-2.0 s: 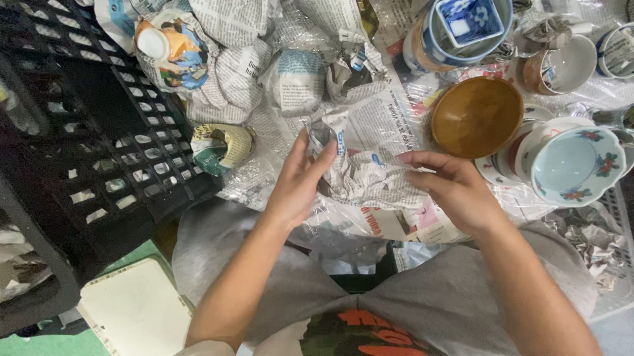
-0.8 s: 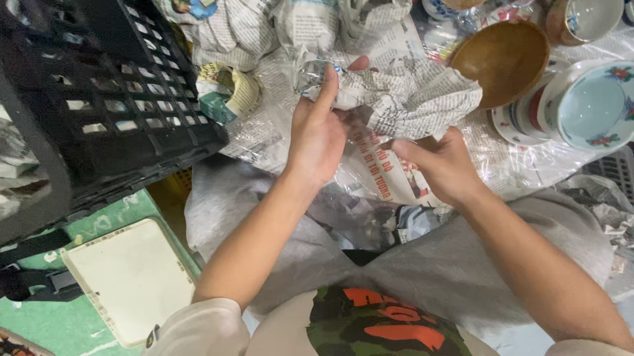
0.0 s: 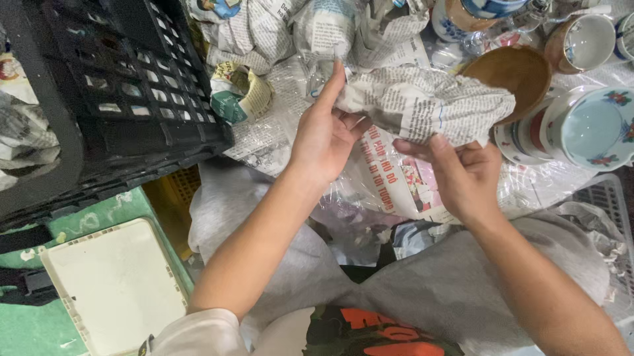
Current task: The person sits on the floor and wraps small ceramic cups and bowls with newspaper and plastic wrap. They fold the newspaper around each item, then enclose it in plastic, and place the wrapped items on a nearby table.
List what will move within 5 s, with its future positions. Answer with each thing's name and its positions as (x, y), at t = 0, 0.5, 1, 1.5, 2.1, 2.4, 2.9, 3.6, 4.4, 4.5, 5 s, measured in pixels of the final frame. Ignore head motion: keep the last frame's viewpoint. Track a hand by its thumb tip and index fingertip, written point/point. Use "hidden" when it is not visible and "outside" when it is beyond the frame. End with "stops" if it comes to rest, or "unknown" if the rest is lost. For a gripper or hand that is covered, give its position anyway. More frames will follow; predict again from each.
newspaper sheet with blue headline: (421, 102) (415, 132) (412, 128) (405, 164) (414, 176) (404, 168) (419, 149) (389, 158) (391, 176) (393, 176) (393, 168)
left hand: (335, 69)/(358, 70) (345, 66)/(364, 64) (376, 84)/(379, 67) (420, 147)/(410, 127) (417, 145)/(414, 130) (419, 149)/(405, 112) (403, 140)/(406, 133) (380, 117)/(365, 88) (400, 157)/(394, 116) (399, 155)/(396, 114) (393, 150)/(392, 106)
right hand: (438, 138)/(421, 132) (406, 178)/(413, 163) (449, 159)/(450, 136) (401, 182)/(403, 154) (419, 165)/(415, 142) (423, 162)/(414, 149) (432, 158)/(429, 134) (462, 128)/(423, 124) (440, 144)/(405, 141) (436, 144)/(404, 147) (420, 162)/(420, 135)

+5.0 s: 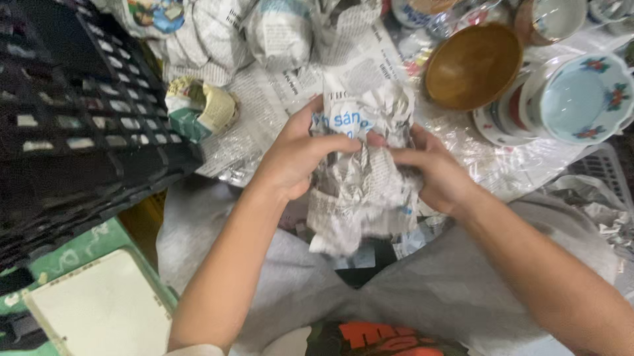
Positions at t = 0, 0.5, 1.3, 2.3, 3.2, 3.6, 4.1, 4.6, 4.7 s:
newspaper sheet with blue headline: (362, 163) (350, 149) (339, 159) (337, 139) (348, 144) (377, 122) (398, 96) (378, 135) (379, 139)
small clear glass cup: hidden (419, 104) (437, 72) (423, 50) (432, 59) stops
left hand: (354, 145)/(349, 102) (336, 141)/(332, 93) (336, 156)/(331, 105) (344, 136)/(325, 89) (371, 150)/(361, 108) (375, 135)/(332, 62) (400, 172)/(340, 81) (372, 160)/(371, 141) (374, 162)/(378, 139)
right hand: (386, 154)/(386, 127) (448, 100)/(389, 118) (418, 93)/(428, 61) (423, 67)/(439, 46) (367, 166)/(365, 93) (388, 121)/(388, 85) (382, 121)/(379, 102) (416, 92)/(405, 91) (417, 92)/(407, 89)

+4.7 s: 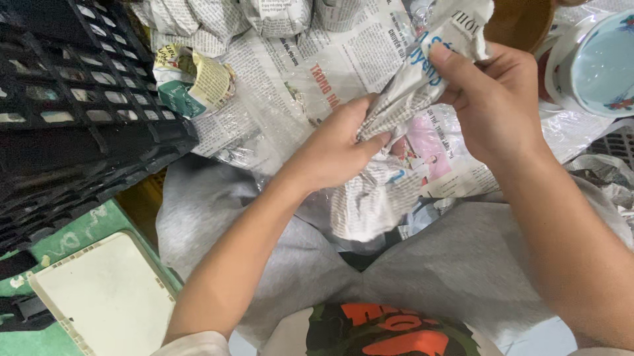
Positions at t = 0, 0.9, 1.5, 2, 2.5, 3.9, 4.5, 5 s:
newspaper sheet with blue headline: (396, 109) (377, 153) (401, 127) (387, 110) (394, 111) (372, 103) (400, 99) (408, 110)
left hand: (389, 135)/(394, 109) (379, 162)/(378, 141) (393, 147)/(379, 159) (379, 77)/(397, 74) (361, 65)/(400, 53) (364, 102)/(388, 63) (395, 118)/(402, 80) (380, 98)/(387, 88)
right hand: (443, 52)/(431, 49) (386, 164)/(356, 103) (426, 139)/(406, 95) (397, 121)/(405, 57) (378, 135)/(388, 69) (373, 144)/(378, 105) (420, 108)/(423, 92) (395, 133)/(405, 98)

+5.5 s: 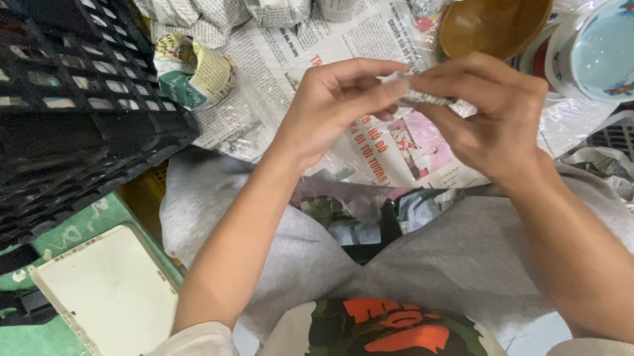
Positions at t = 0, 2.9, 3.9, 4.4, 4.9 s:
newspaper sheet with blue headline: (416, 93) outside hidden hidden hidden
yellow and green newspaper wrapper: (194, 70) (194, 70) (220, 64) (401, 261) (398, 226)
left hand: (394, 93)/(405, 71) (364, 87)/(364, 62) (240, 91)/(191, 37) (397, 273)/(384, 219) (409, 241)/(388, 197)
right hand: (420, 100)/(416, 79) outside (333, 285)/(334, 284) (360, 267)/(351, 260) (350, 271)/(342, 263)

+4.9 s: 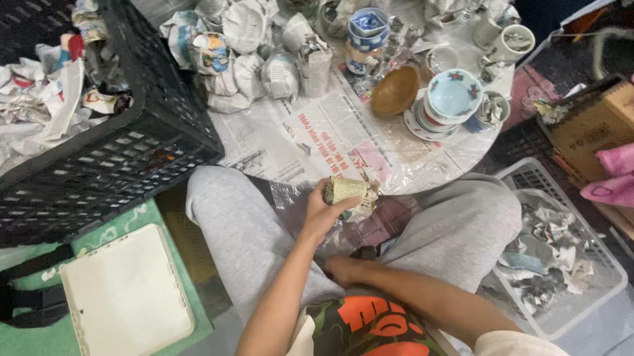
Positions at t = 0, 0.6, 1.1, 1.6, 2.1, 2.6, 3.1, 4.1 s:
yellow and green newspaper wrapper: (351, 196) (334, 218) (335, 273) (343, 281) (344, 280) (338, 277) (339, 284) (332, 289)
left hand: (356, 201)/(344, 183) (335, 221)/(325, 194) (326, 265)/(327, 239) (328, 276)/(330, 254) (329, 275)/(329, 253) (323, 267)/(326, 253) (327, 278)/(328, 261) (312, 261)/(323, 262)
right hand: (333, 283)/(326, 278) (334, 257)/(349, 202) (340, 300)/(341, 262) (343, 306)/(351, 272) (345, 304)/(352, 272) (352, 283)/(351, 264) (343, 283)/(346, 257) (329, 310)/(339, 276)

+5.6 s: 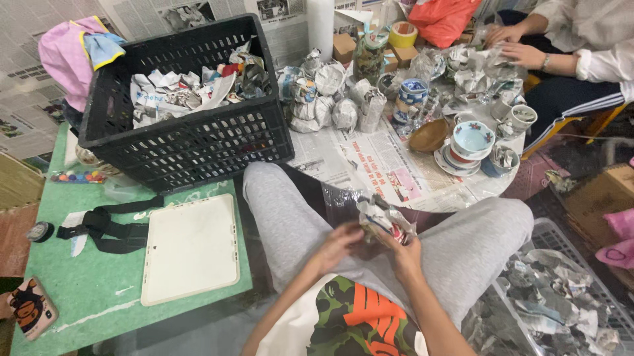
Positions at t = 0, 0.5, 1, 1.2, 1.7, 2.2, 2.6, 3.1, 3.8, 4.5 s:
yellow and green newspaper wrapper: (386, 221) (367, 231) (375, 239) (377, 239) (378, 239) (381, 237) (382, 233) (383, 233) (362, 236) (370, 239)
small pink ceramic cup: hidden hidden hidden hidden (364, 237) (356, 233) (355, 232) (363, 235) (393, 217) (395, 174)
left hand: (358, 233)/(360, 225) (362, 234)/(361, 223) (364, 235)/(362, 227) (358, 233)/(363, 227) (354, 228)/(362, 227) (349, 222)/(359, 224) (347, 219)/(360, 224) (350, 219)/(363, 224) (349, 227)/(357, 226) (353, 235)/(357, 231)
right hand: (379, 236)/(386, 221) (376, 235)/(382, 223) (397, 228)/(393, 224) (402, 227)/(397, 224) (403, 226)/(402, 223) (416, 226)/(416, 222) (407, 226)/(424, 215) (365, 244)/(382, 223) (385, 227)/(403, 205) (385, 182)/(402, 165)

